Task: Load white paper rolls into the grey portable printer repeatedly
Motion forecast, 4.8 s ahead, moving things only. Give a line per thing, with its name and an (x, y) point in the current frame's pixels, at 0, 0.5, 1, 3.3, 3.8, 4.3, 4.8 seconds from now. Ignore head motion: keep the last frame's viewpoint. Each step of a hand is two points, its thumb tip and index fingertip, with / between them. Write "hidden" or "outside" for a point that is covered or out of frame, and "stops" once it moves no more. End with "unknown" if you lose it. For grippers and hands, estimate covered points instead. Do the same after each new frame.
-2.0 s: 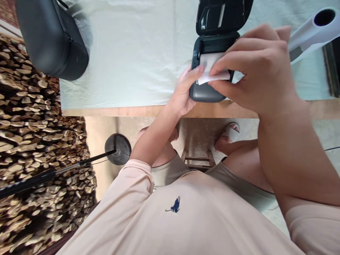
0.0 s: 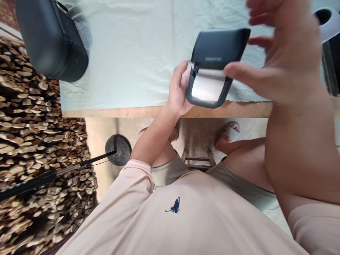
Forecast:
white paper roll with narrow core: (209, 81) (222, 66) hidden hidden (241, 69) stops
white paper roll with wide black core: (326, 24) (326, 24) hidden (241, 41) (219, 62) (218, 71) (216, 86)
left hand: (190, 64)/(205, 71) (204, 67)/(216, 65) (198, 64)/(215, 65) (198, 66)/(210, 69) (201, 66)/(207, 65) (208, 81)/(210, 66) (207, 81)/(212, 61)
right hand: (234, 72)/(250, 9) (235, 65)/(233, 49) unknown

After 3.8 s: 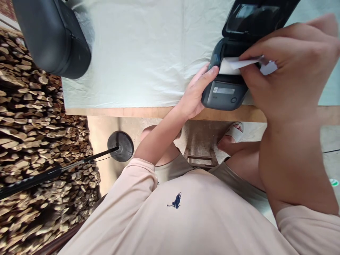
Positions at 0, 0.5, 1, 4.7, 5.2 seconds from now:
white paper roll with wide black core: (236, 65) (235, 76) (231, 91) outside outside
left hand: (217, 69)/(223, 69) (223, 86)/(227, 70) (223, 86)/(229, 65) (215, 72)/(230, 70) (215, 73)/(231, 67)
right hand: (257, 65)/(246, 58) (267, 60)/(279, 27) unknown

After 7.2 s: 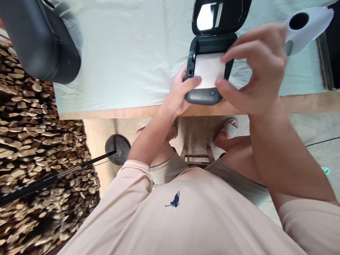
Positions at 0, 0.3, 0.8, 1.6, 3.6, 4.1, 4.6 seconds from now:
white paper roll with narrow core: (209, 67) (210, 69) (212, 86) (207, 85) (246, 58) stops
white paper roll with wide black core: (300, 30) (300, 30) (300, 30) (300, 30) (300, 30) (261, 45) (224, 59)
left hand: (202, 77)/(207, 61) (205, 76)/(208, 61) (206, 85)/(202, 53) (187, 68)/(200, 69) (196, 66)/(210, 60) (197, 67)/(208, 58) (199, 69)/(206, 59)
right hand: (220, 84)/(226, 61) (223, 84)/(225, 69) (254, 54)/(251, 22) (224, 76)/(237, 23) (242, 72)/(255, 42) unknown

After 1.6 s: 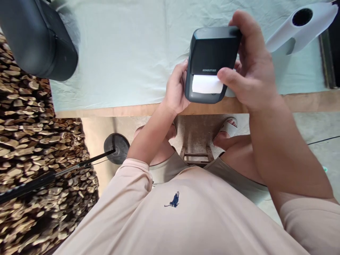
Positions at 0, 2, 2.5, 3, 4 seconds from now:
white paper roll with narrow core: (207, 83) (248, 55) stops
white paper roll with wide black core: (296, 28) (296, 28) (261, 41) (226, 53) (215, 76)
left hand: (187, 66)/(201, 67) (196, 63)/(211, 57) (197, 64)/(208, 55) (200, 66)/(207, 56) (208, 85)/(200, 46)
right hand: (225, 73)/(239, 18) (243, 69)/(257, 39) unknown

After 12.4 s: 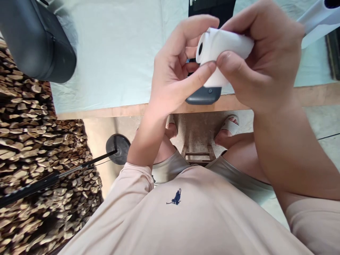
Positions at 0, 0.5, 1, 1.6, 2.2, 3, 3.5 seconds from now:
grey portable printer: (203, 81) (203, 81) (203, 81) (203, 81) (203, 81) (201, 69) (199, 62)
white paper roll with narrow core: (223, 50) (217, 46) (216, 43) (211, 69) (208, 75) (228, 32) (238, 15)
right hand: (228, 56)/(220, 48) (231, 58)/(235, 6) (230, 62)/outside (224, 73)/(235, 8) (212, 85)/(206, 60) (229, 51)/(219, 33) (239, 30)/outside

